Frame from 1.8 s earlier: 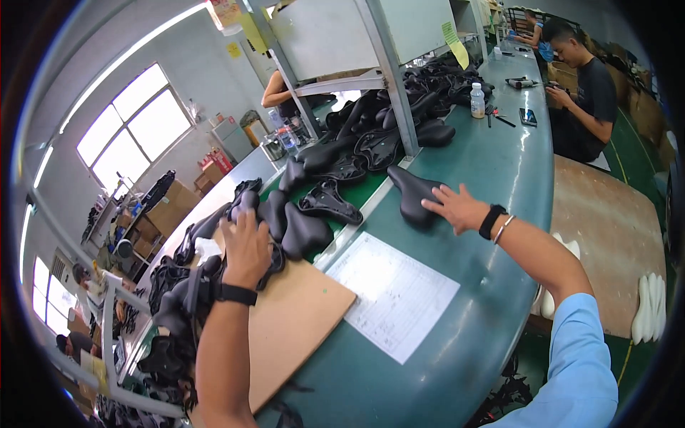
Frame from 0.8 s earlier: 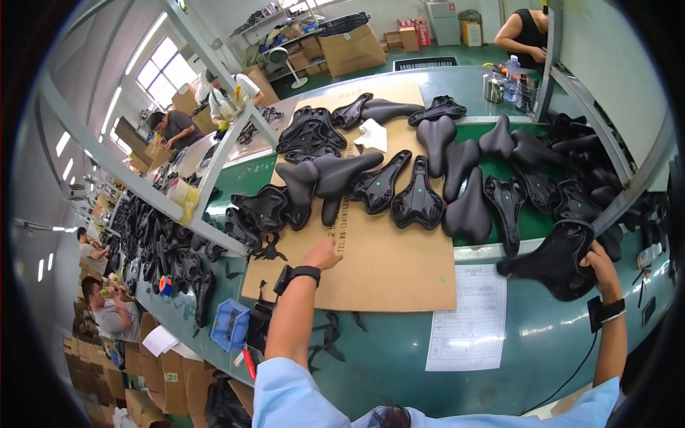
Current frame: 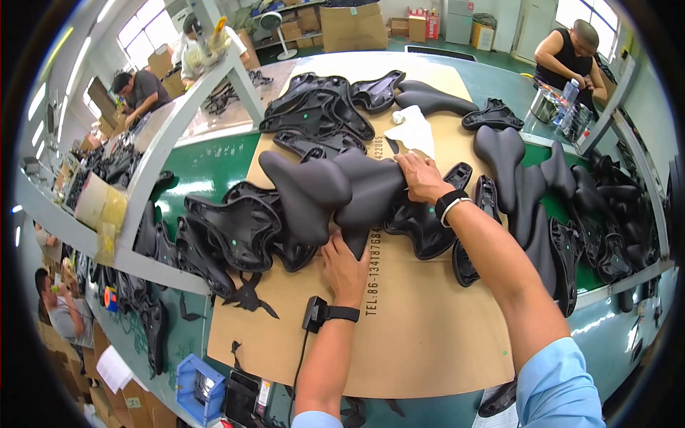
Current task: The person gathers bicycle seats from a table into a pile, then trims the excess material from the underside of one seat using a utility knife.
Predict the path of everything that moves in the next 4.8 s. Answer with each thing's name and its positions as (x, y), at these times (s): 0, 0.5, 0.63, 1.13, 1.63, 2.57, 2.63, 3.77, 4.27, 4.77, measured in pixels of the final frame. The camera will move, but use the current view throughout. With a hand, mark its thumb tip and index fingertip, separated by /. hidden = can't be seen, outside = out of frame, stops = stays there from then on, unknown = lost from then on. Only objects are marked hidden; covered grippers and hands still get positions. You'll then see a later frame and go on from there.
wide black bicycle seat: (369, 180) (482, 224) (484, 248) (436, 383) (455, 418) (455, 418) (455, 418) hidden hidden hidden
narrow black bicycle seat: (355, 227) (351, 243) (343, 261) outside outside hidden hidden hidden hidden hidden
black bicycle seat: (558, 171) (558, 171) (558, 171) (558, 171) (558, 171) (558, 171) (558, 171) (558, 171) (544, 172) (558, 203)
black bicycle seat with green dot: hidden hidden hidden hidden hidden (627, 254) (627, 254) (627, 254) (627, 254) (584, 305)
black bicycle seat with green dot: hidden hidden hidden hidden hidden hidden hidden (627, 231) (596, 235) (541, 311)
left hand: (363, 249)/(336, 233) (328, 283)/(351, 285) (318, 303)/(346, 304) (360, 407)/(367, 386) (303, 247)/(303, 228) (465, 327)/(465, 314) (505, 255)/(494, 241) outside/(526, 415) (547, 180)/(514, 154) (548, 211)/(524, 185)
right hand: (411, 185)/(395, 157) (529, 264)/(489, 248) (529, 283)/(493, 294) (507, 413)/(498, 403) (442, 252)/(449, 212) (599, 273)/(594, 256) (603, 254)/(601, 238) (577, 273)/(571, 258) (597, 214)/(606, 216) (552, 275)/(546, 276)

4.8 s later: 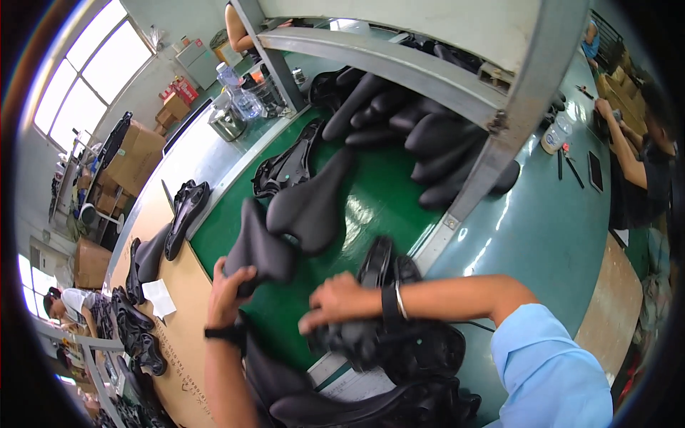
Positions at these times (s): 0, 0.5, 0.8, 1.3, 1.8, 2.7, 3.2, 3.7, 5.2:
black bicycle seat: (257, 246) outside hidden hidden hidden hidden hidden hidden hidden
black bicycle seat with green dot: (401, 305) (445, 349) (445, 349) (445, 349) (445, 349) (445, 349) (445, 349) (445, 349) hidden
black bicycle seat with green dot: (359, 337) (415, 400) (415, 400) (415, 400) (415, 400) hidden hidden hidden hidden
black bicycle seat: (501, 178) (501, 178) (480, 178) (529, 245) (496, 350) (496, 350) (496, 350) (496, 350) hidden
black bicycle seat: (441, 135) (441, 135) (441, 135) (398, 216) (370, 406) hidden hidden hidden hidden
left hand: (250, 272)/(228, 258) outside/(318, 427) (392, 202)/(356, 147) (359, 223)/(342, 210) (357, 203)/(329, 204) (227, 373)/(224, 339) (242, 369)/(242, 364) (251, 337)/(252, 335) (235, 210)/(215, 205)
right hand: (305, 330)/(326, 309) (497, 207)/(502, 187) (485, 156)/(483, 161) (563, 225)/(549, 223) (507, 122)/(513, 125) (399, 159)/(397, 136) (466, 129)/(464, 117) (505, 117)/(501, 108) (426, 83)/(445, 84)

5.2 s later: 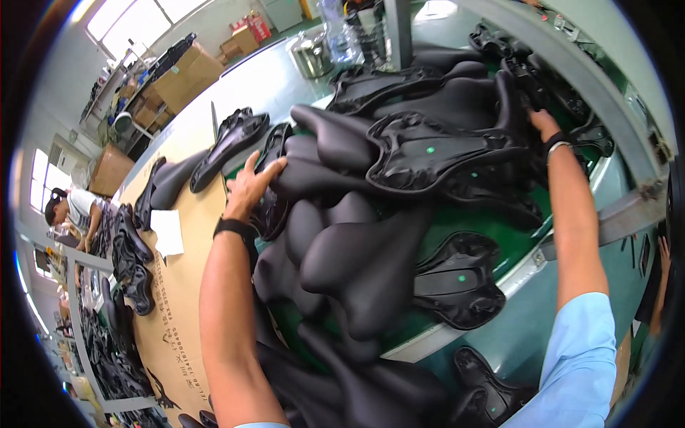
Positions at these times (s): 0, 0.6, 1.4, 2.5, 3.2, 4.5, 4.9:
black bicycle seat with green dot: (270, 198) (270, 198) (305, 364) hidden hidden hidden hidden
black bicycle seat: (321, 173) (318, 198) (373, 290) outside hidden hidden hidden
black bicycle seat with green dot: hidden hidden (429, 167) (477, 419) stops
black bicycle seat with green dot: hidden hidden (548, 200) (548, 200) (507, 194) (479, 357) (479, 357)
black bicycle seats with green label: hidden hidden hidden hidden hidden (539, 186) (519, 180)
left hand: (285, 167)/(258, 154) (277, 188)/(254, 194) (316, 339)/(293, 315) unknown
right hand: (519, 104)/(533, 111) (474, 124)/(493, 118) (441, 188)/(442, 174) outside (473, 184)/(489, 162) (570, 233)/(573, 217) (520, 164)/(524, 160)

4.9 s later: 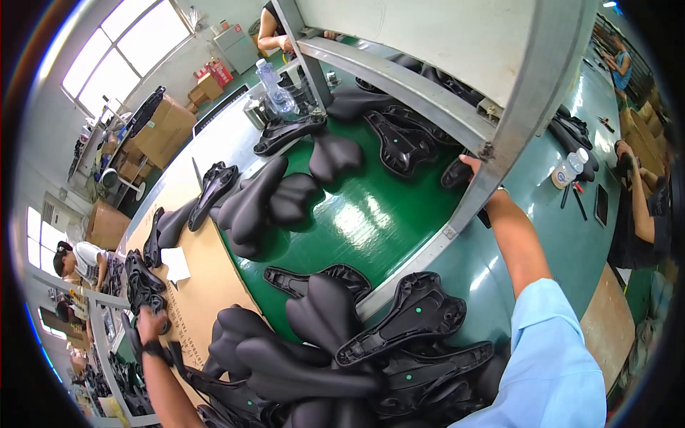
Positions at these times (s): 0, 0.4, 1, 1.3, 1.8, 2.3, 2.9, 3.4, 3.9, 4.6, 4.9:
black bicycle seat: (253, 200) (251, 199) (222, 255) (169, 390) (226, 413) (226, 413) hidden hidden hidden hidden hidden
black bicycle seats with green label: (458, 171) (461, 145) (521, 175) (564, 256) outside outside hidden hidden hidden hidden hidden
black bicycle seat: hidden hidden (242, 232) (242, 232) (242, 232) (242, 232) (242, 232) (249, 229) (266, 211) (168, 350) (188, 394)
black bicycle seat: (293, 198) (293, 198) (293, 198) (293, 198) (293, 198) (293, 198) (293, 198) (293, 198) (245, 237) (159, 401) hidden
black bicycle seat: (355, 103) (355, 103) (355, 103) (355, 103) (354, 109) (353, 114) (353, 119) (335, 139) (291, 150) (212, 309) (191, 365)
black bicycle seat: (334, 156) (334, 156) (334, 156) (334, 156) (334, 156) (334, 156) (334, 156) (334, 156) (282, 195) (191, 402) (215, 414)
left hand: (162, 314)/(150, 312) (233, 198)/(232, 211) (195, 259)/(198, 270) (142, 401)/(155, 403) outside (75, 368)/(82, 350) (224, 240)/(212, 251) (237, 226)/(240, 225) (257, 205)/(267, 210) (147, 346)/(165, 340) (157, 401)/(153, 393)
right hand: (459, 157)/(466, 152) (461, 130)/(460, 128) (542, 153)/(533, 151) (585, 246)/(568, 249) outside unknown

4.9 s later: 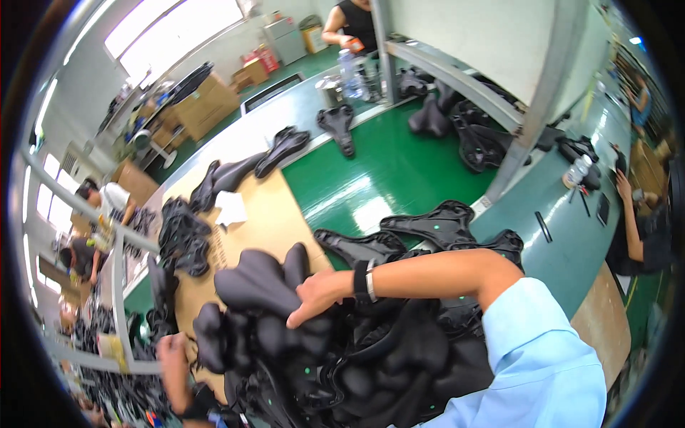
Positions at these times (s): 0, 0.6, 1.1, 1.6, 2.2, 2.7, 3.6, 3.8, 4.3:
black bicycle seat: hidden hidden (350, 182) (347, 194) (205, 193) (209, 335) (209, 335) (209, 335) hidden
black bicycle seat with green dot: hidden hidden hidden (462, 116) (361, 168) (308, 289) (308, 290) (307, 281) hidden
black bicycle seat: (428, 116) (428, 116) (428, 116) (428, 116) (428, 116) (379, 136) (319, 157) (291, 179) (275, 362)
black bicycle seat: (337, 126) (337, 126) (337, 126) (337, 126) (337, 126) (337, 126) (317, 136) (316, 160) (317, 241)
left hand: (181, 341)/(174, 335) (371, 166)/(362, 171) (394, 185)/(377, 165) (365, 191)/(347, 171) (239, 161)/(215, 148) (273, 320)/(247, 289) (279, 322)/(252, 293) (255, 310)/(231, 291) (252, 379)/(223, 358)
right hand: (290, 327)/(319, 303) (436, 154)/(441, 141) (397, 215)/(388, 215) (454, 135)/(468, 116) (396, 192)/(395, 178) (374, 148)/(399, 142) (318, 161)/(321, 166) (306, 171)/(302, 183) (290, 361)/(276, 336)

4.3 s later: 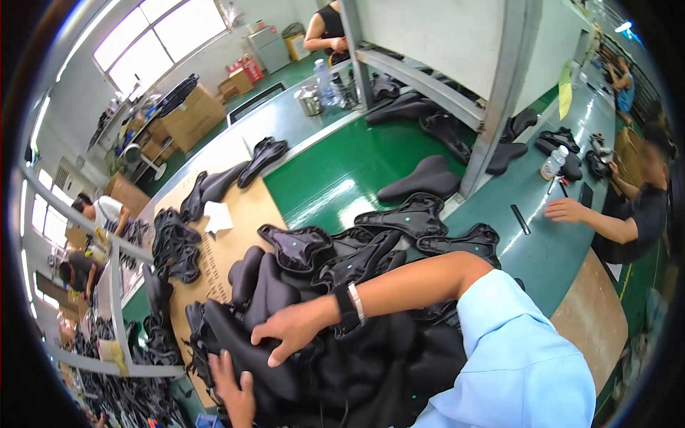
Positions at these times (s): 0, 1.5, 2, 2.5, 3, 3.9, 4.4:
black bicycle seat: (423, 180) (275, 195) (236, 318) (222, 301) (212, 323) (230, 331) (233, 332)
left hand: (241, 374)/(214, 355) (240, 388)/(202, 368) (239, 347)/(226, 330) (244, 357)/(225, 336) (246, 367)/(226, 348) (256, 355)/(233, 337) (257, 359)/(234, 342)
right hand: (272, 354)/(261, 332) (291, 172)/(274, 190) (364, 193)/(358, 178) (457, 168)/(464, 162) (468, 185)/(472, 179) (432, 155)/(433, 151) (446, 179)/(439, 167)

